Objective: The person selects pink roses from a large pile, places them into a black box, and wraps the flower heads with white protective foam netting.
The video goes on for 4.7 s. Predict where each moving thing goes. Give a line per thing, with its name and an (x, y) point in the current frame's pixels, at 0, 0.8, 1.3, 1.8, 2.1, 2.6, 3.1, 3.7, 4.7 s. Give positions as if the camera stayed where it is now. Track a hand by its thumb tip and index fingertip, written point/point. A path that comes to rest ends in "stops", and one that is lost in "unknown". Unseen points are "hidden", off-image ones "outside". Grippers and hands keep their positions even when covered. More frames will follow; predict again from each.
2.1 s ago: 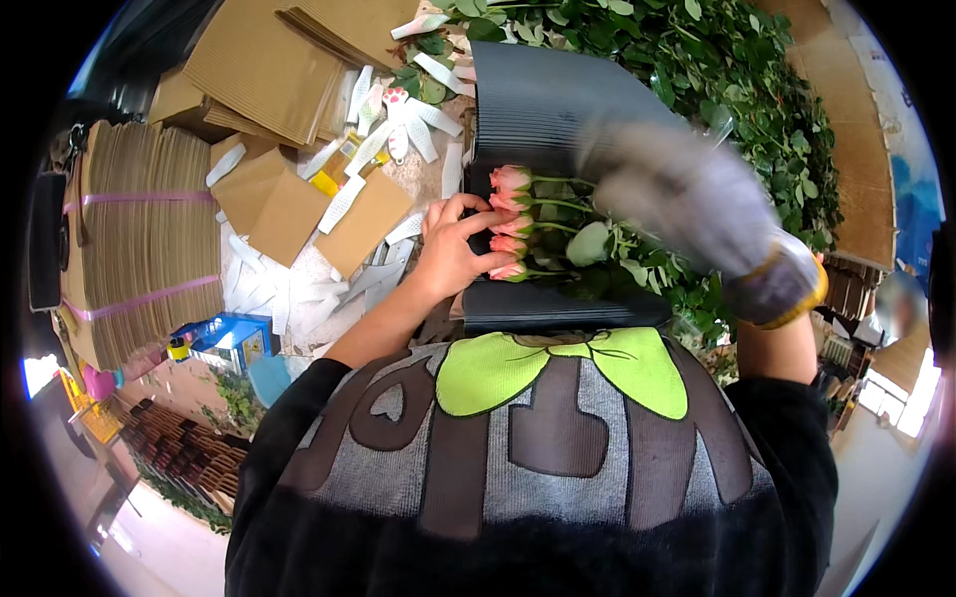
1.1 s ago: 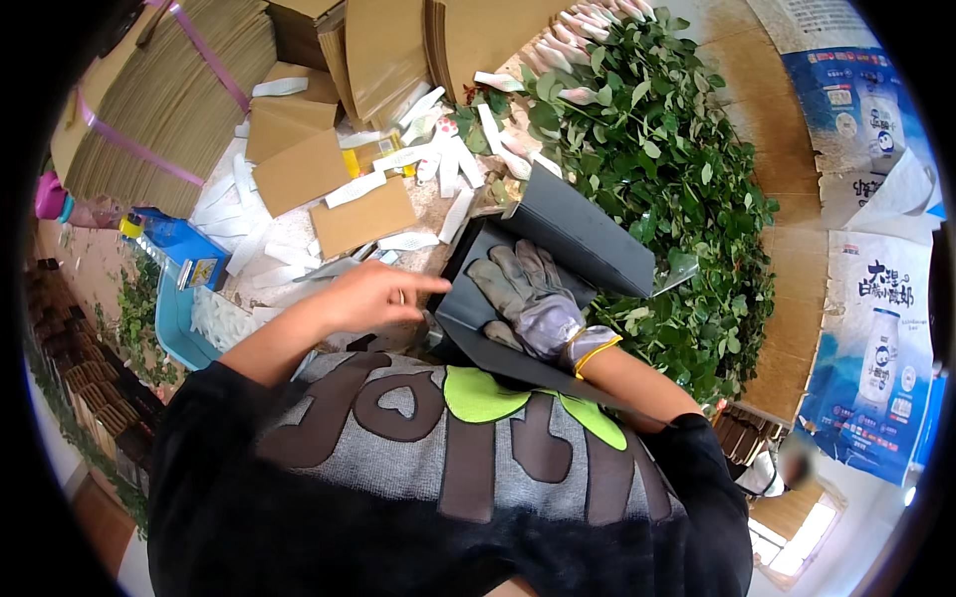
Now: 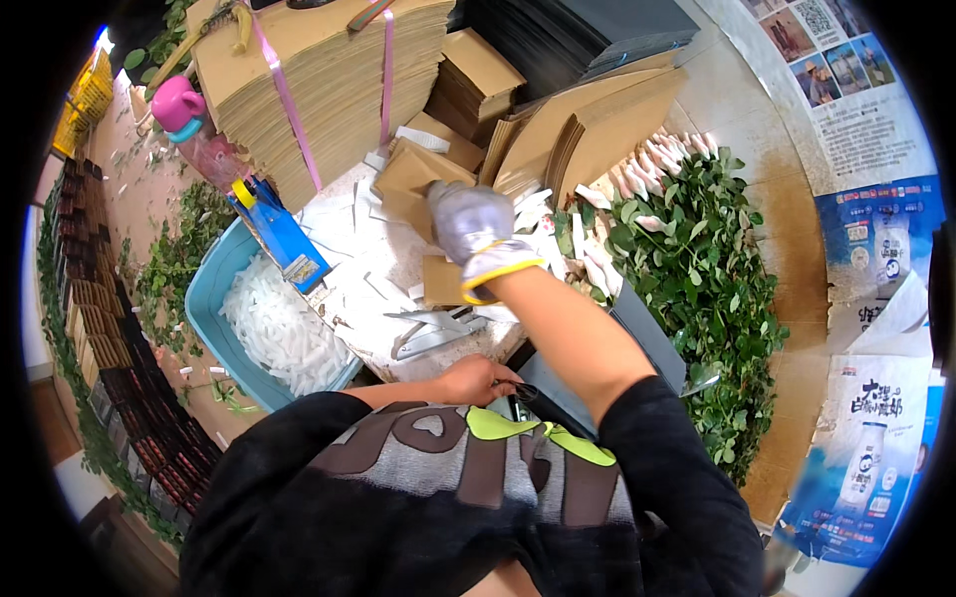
black corrugated wrapping sheet: (556, 391) (557, 400) (548, 415) (558, 412) (598, 388) stops
small brown cardboard piece: (418, 182) (577, 369) (566, 370) (585, 349) (559, 365) (564, 368) (598, 351) stops
long-stemmed pink rose: hidden hidden hidden (677, 232) (676, 237) (788, 275) (555, 414) (530, 415) (548, 417)
long-stemmed pink rose: hidden hidden hidden hidden hidden hidden hidden (692, 287) (557, 409)
left hand: (506, 392)/(520, 383) (487, 382)/(505, 378) (504, 374)/(536, 370) (507, 381)/(574, 350) (510, 392)/(515, 387) (511, 395)/(521, 391) (512, 405)/(534, 392) (491, 394)/(523, 380) (504, 403)/(526, 400)
right hand: (450, 213)/(441, 183) (580, 383)/(577, 396) (565, 387)/(570, 399) (529, 386)/(530, 375) (702, 277)/(698, 268) (805, 339)/(809, 340) (664, 430)/(659, 420) (744, 347)/(743, 330) (658, 276)/(659, 273)

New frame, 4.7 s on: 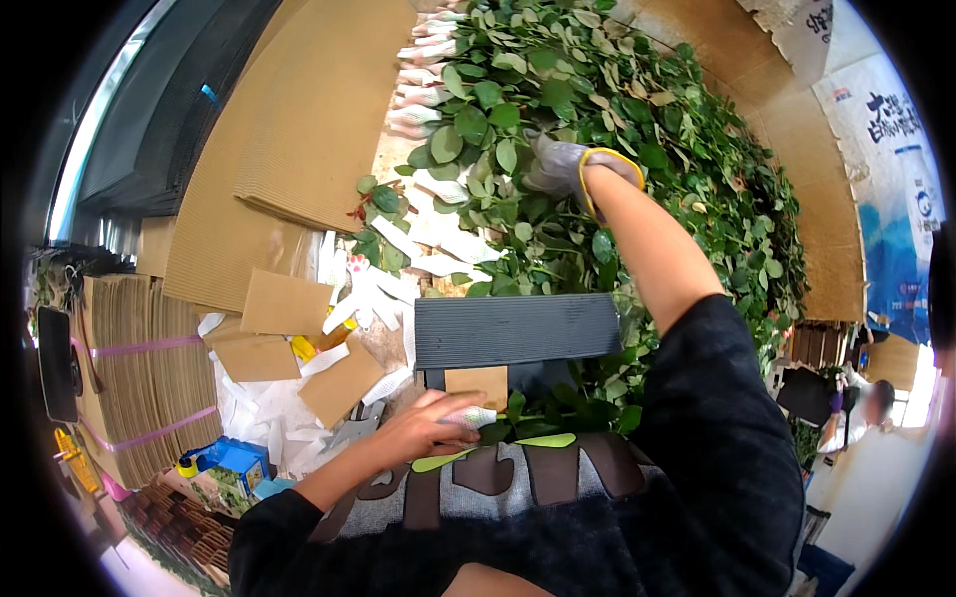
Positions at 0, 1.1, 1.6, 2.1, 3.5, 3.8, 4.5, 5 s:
long-stemmed pink rose: (515, 425) (491, 431) hidden hidden hidden hidden hidden hidden
long-stemmed pink rose: (500, 179) (527, 393) (512, 401) (504, 388) (512, 378) (515, 379) (491, 406) (518, 393)
long-stemmed pink rose: hidden hidden hidden (563, 157) (694, 69) (559, 163) hidden hidden
long-stemmed pink rose: hidden hidden hidden hidden hidden hidden (465, 111) (591, 143)
left hand: (460, 451)/(474, 438) (452, 425)/(464, 406) (446, 431)/(464, 403) (443, 413)/(450, 377) (454, 400)/(462, 366) (457, 401)/(466, 368) (438, 424)/(451, 391) (460, 419)/(470, 385)
right hand: (528, 169)/(531, 158) (620, 377)/(619, 365) (594, 213)/(583, 195) (598, 190)/(586, 177) unknown

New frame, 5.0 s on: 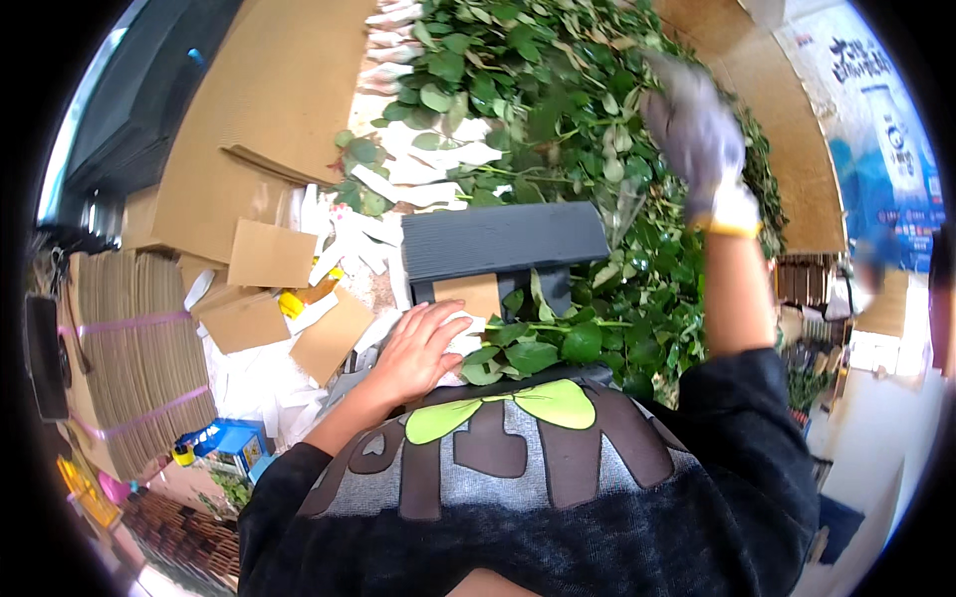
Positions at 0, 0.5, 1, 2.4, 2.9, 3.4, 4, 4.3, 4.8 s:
long-stemmed pink rose: (515, 328) (519, 327) (514, 315) hidden hidden hidden hidden hidden (492, 310)
long-stemmed pink rose: (575, 82) (535, 113) (513, 275) (495, 301) hidden hidden hidden hidden (482, 291)
long-stemmed pink rose: hidden hidden hidden hidden (472, 8) outside (484, 277) (530, 268) (502, 184)
left hand: (457, 361)/(466, 322) (463, 361)/(469, 319) (458, 349)/(465, 308) (456, 362)/(462, 328) (461, 363)/(457, 347) (450, 346)/(456, 308) (435, 327)/(452, 287) (435, 336)/(450, 291) (438, 300)/(424, 292)
right hand: (653, 103)/(648, 76) (659, 163)/(653, 146) (620, 297)/(607, 279) (608, 90)/(599, 63) (515, 13)/(516, 7) (760, 48)/(751, 23) (547, 326)/(537, 287) (563, 320)/(543, 285) (517, 343)/(487, 300)

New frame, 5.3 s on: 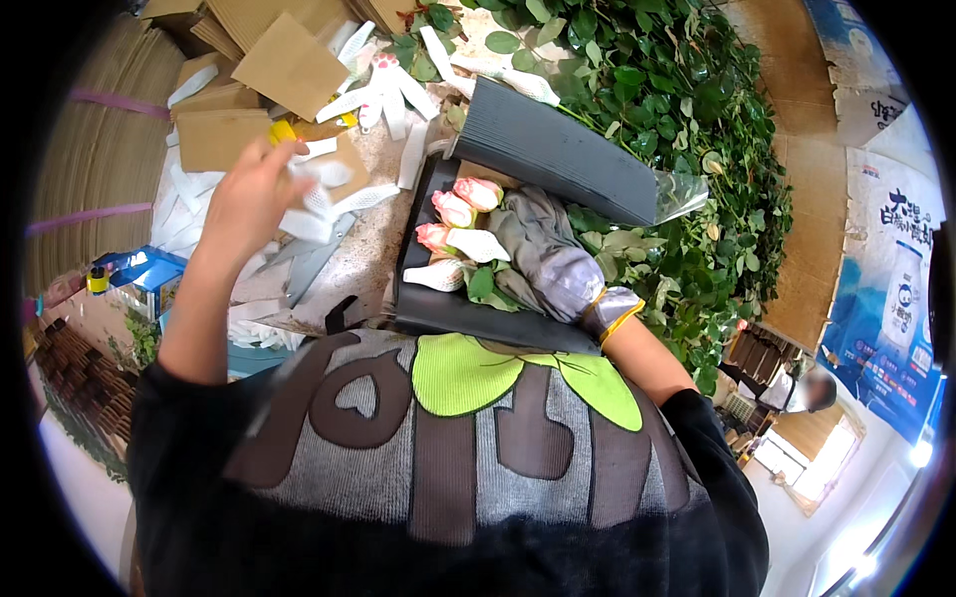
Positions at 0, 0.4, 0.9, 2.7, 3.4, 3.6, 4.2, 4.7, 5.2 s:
long-stemmed pink rose: (478, 243) (477, 241) (488, 252) (476, 256) (479, 261) (486, 263) (476, 260) stops
long-stemmed pink rose: (478, 218) (483, 214) hidden (495, 235) (486, 234) (493, 240) (483, 235) stops
long-stemmed pink rose: (500, 199) (502, 197) (503, 200) (515, 204) (515, 204) (506, 206) (489, 202) (486, 207) (482, 206)
white foam net sleeves: (314, 194) (288, 162) stops
left hand: (323, 163)/(304, 151) (409, 267)/(408, 260) (460, 264)/(456, 237) (441, 267)/(467, 243) (437, 281)/(474, 250) (444, 272)/(473, 250) (446, 260)/(480, 227) (464, 208)/(477, 188) (421, 208)/(413, 200)
right hand: (504, 266)/(495, 209) (503, 249)/(493, 194) (508, 253)/(493, 202) (493, 302)/(499, 293) (503, 251)/(508, 239) (524, 227)/(538, 213) (497, 220)/(509, 211) stops

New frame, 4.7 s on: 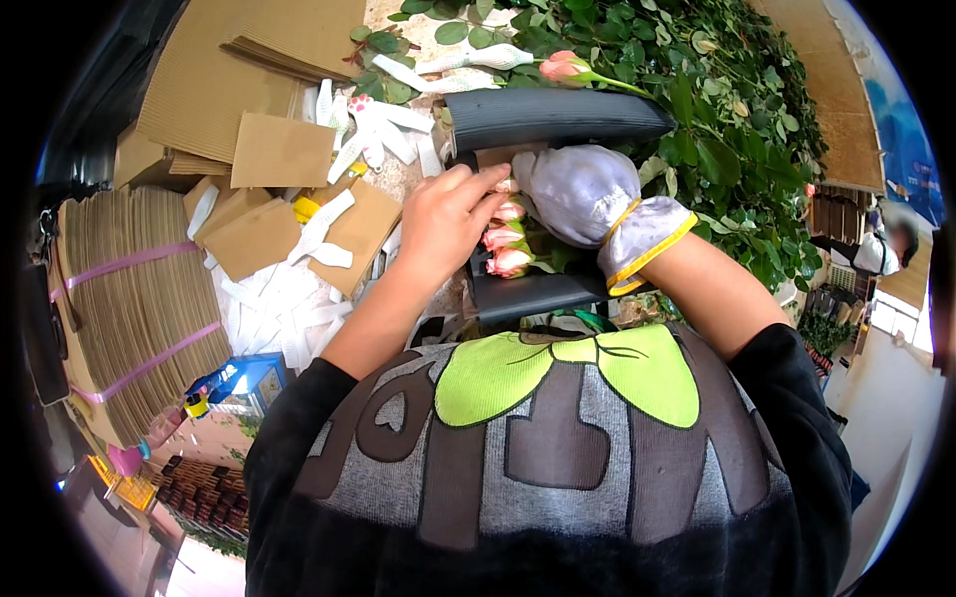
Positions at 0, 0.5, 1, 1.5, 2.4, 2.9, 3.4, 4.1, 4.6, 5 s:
black corrugated wrapping sheet: (545, 296) (545, 296) (545, 296) (545, 296) (545, 296) (545, 296) (545, 296) (545, 296) (593, 296) (546, 210)
long-stemmed pink rose: (535, 264) (535, 264) (535, 264) (534, 265) (534, 265) (534, 265) (536, 263) (516, 232) hidden hidden
long-stemmed pink rose: (529, 239) (529, 239) (529, 239) (537, 235) (534, 237) (526, 239) (529, 235) (519, 210) hidden hidden
long-stemmed pink rose: (529, 213) (529, 213) (529, 213) (534, 212) (535, 214) (520, 211) (523, 213) (520, 189) hidden hidden
long-stemmed pink rose: (515, 185) (512, 186) (512, 183) (538, 181) (525, 191) (522, 187) (531, 184) (531, 184) (531, 184) hidden
long-stemmed pink rose: (597, 78) (597, 78) (597, 78) (593, 77) (520, 161) (527, 159) (529, 158) (529, 158) (529, 158) hidden
left hand: (497, 196)/(499, 172) (459, 214)/(449, 211) (456, 175)/(455, 175) (504, 225)/(512, 175) (505, 229)/(513, 184) (500, 225)/(503, 176) (502, 250)/(500, 208) (484, 221)/(481, 175) (478, 196)/(463, 161) (471, 212)/(475, 186)
right hand: (540, 188)/(541, 179) (536, 191)/(541, 184) (538, 187)/(539, 184) (590, 113)/(606, 106) (564, 175)/(533, 148) (552, 220)/(539, 204) (555, 215)/(546, 206) (579, 209)/(585, 170) (582, 359)/(579, 335) (524, 209)/(504, 167)

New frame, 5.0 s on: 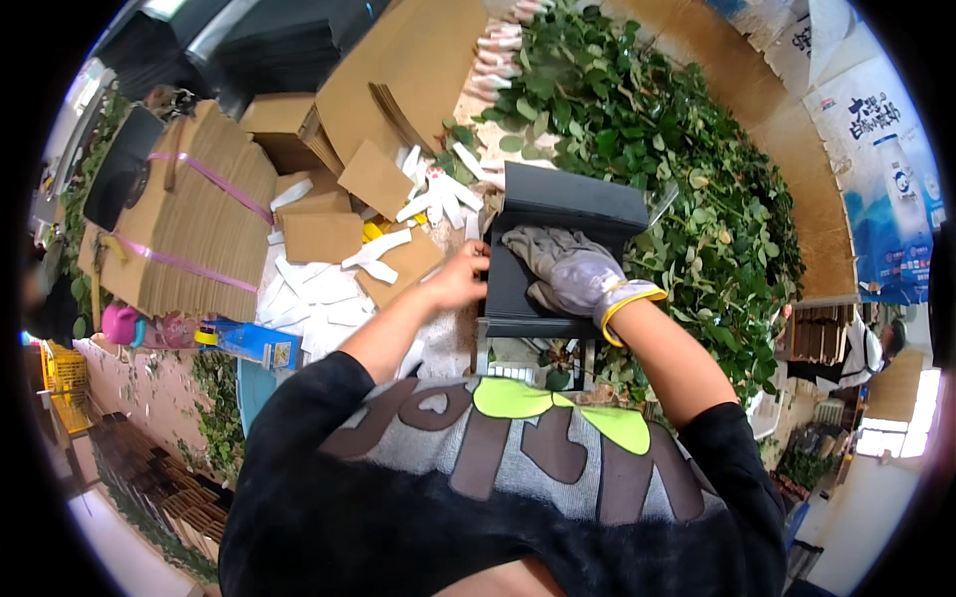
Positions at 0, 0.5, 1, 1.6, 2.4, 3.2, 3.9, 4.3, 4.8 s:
black corrugated wrapping sheet: (545, 284) (545, 301) (529, 286) (563, 305) (585, 265) stops
small brown cardboard piece: (375, 179) (375, 179) (588, 292) (540, 274) (529, 263) (528, 266) (527, 269) (546, 260) (546, 260)
left hand: (488, 282)/(495, 264) (507, 248)/(508, 238) (504, 229)/(490, 233) (504, 275)/(488, 246) (509, 328)/(531, 272) (480, 341)/(492, 332) (504, 296)/(504, 290) (477, 217)/(468, 227) (455, 109)/(463, 108)
right hand: (530, 274)/(522, 243) (426, 199)/(436, 183) (599, 279)/(611, 285) (549, 275)/(566, 284) (538, 320)/(540, 315) (584, 78)/(582, 79) (588, 134)/(582, 115) (586, 128)/(585, 125) (597, 122)/(597, 101)

